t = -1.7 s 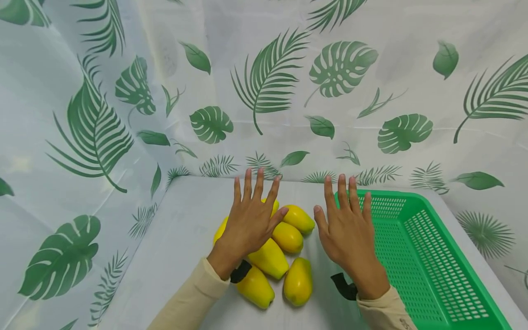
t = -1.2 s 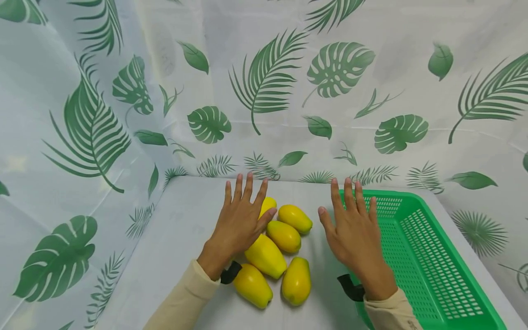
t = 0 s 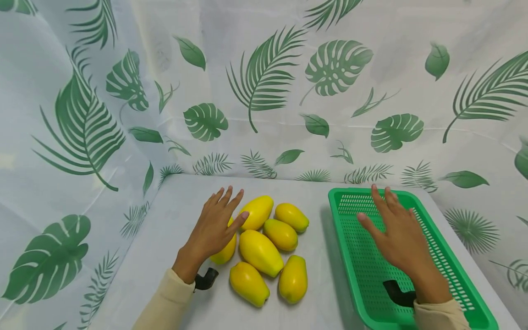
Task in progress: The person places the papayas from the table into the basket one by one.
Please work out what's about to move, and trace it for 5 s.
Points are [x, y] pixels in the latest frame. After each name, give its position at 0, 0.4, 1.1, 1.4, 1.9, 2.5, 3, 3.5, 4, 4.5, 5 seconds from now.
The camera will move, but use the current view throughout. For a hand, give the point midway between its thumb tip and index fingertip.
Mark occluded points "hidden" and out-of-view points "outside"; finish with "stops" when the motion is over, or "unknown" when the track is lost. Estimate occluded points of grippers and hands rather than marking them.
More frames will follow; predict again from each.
left hand: [254, 203] [247, 207] [240, 213] [239, 215] [238, 217] [237, 219] stops
right hand: [375, 200] [390, 203] [417, 210] unknown

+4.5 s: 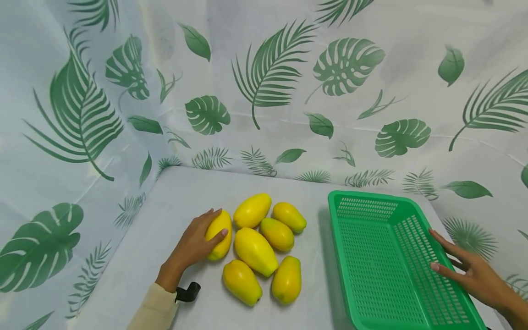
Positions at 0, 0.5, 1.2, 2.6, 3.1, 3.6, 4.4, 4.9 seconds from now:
large yellow papaya: [219, 236] [219, 236] [218, 237] [216, 234] [219, 225] [239, 217] [272, 209] [284, 206]
green plastic basket: [398, 263] [398, 263] [392, 261] [375, 261] stops
left hand: [233, 220] [233, 220] [234, 221] [231, 224] [236, 216] [255, 209] [288, 203] [301, 200]
right hand: [436, 246] [433, 247] [430, 248] [416, 245] stops

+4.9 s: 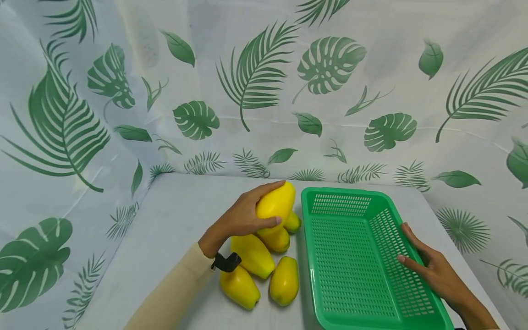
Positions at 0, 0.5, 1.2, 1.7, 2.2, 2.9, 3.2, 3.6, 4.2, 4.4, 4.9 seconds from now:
large yellow papaya: [275, 206] [287, 199] [304, 191] [316, 188] [325, 189] [335, 192] [338, 196] [338, 201] [335, 205] [331, 205] [365, 254]
left hand: [292, 200] [303, 196] [318, 189] [325, 186] [338, 189] [349, 195] [352, 200] [353, 207] [352, 214] [350, 214] [349, 209]

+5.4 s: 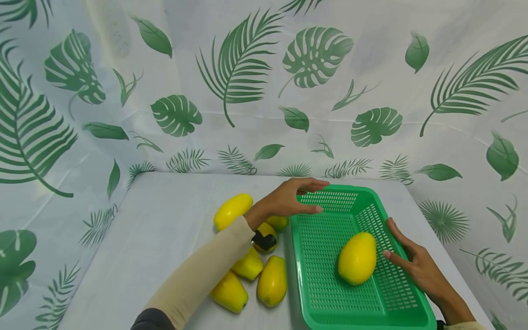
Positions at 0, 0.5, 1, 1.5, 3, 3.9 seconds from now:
left hand: [333, 196] [321, 190] [302, 184] [281, 185] [247, 201] [249, 207]

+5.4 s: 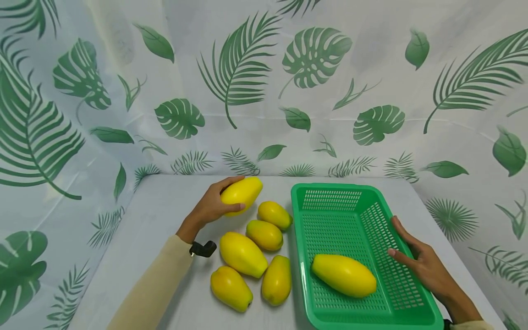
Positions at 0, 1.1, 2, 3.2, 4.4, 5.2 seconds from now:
yellow papaya: [241, 195] [263, 186] [278, 184] [300, 186] [320, 194] [324, 198]
left hand: [255, 190] [276, 182] [291, 182] [314, 183] [333, 191] [338, 196]

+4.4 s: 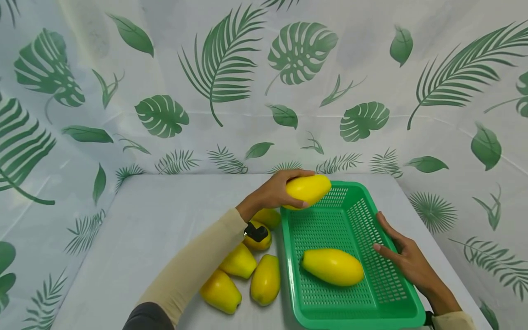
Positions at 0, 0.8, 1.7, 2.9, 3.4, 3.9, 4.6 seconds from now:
yellow papaya: [308, 192] [312, 196] [331, 237] stops
left hand: [320, 188] [325, 194] [312, 191] [283, 193] [278, 196] [272, 196] [270, 204]

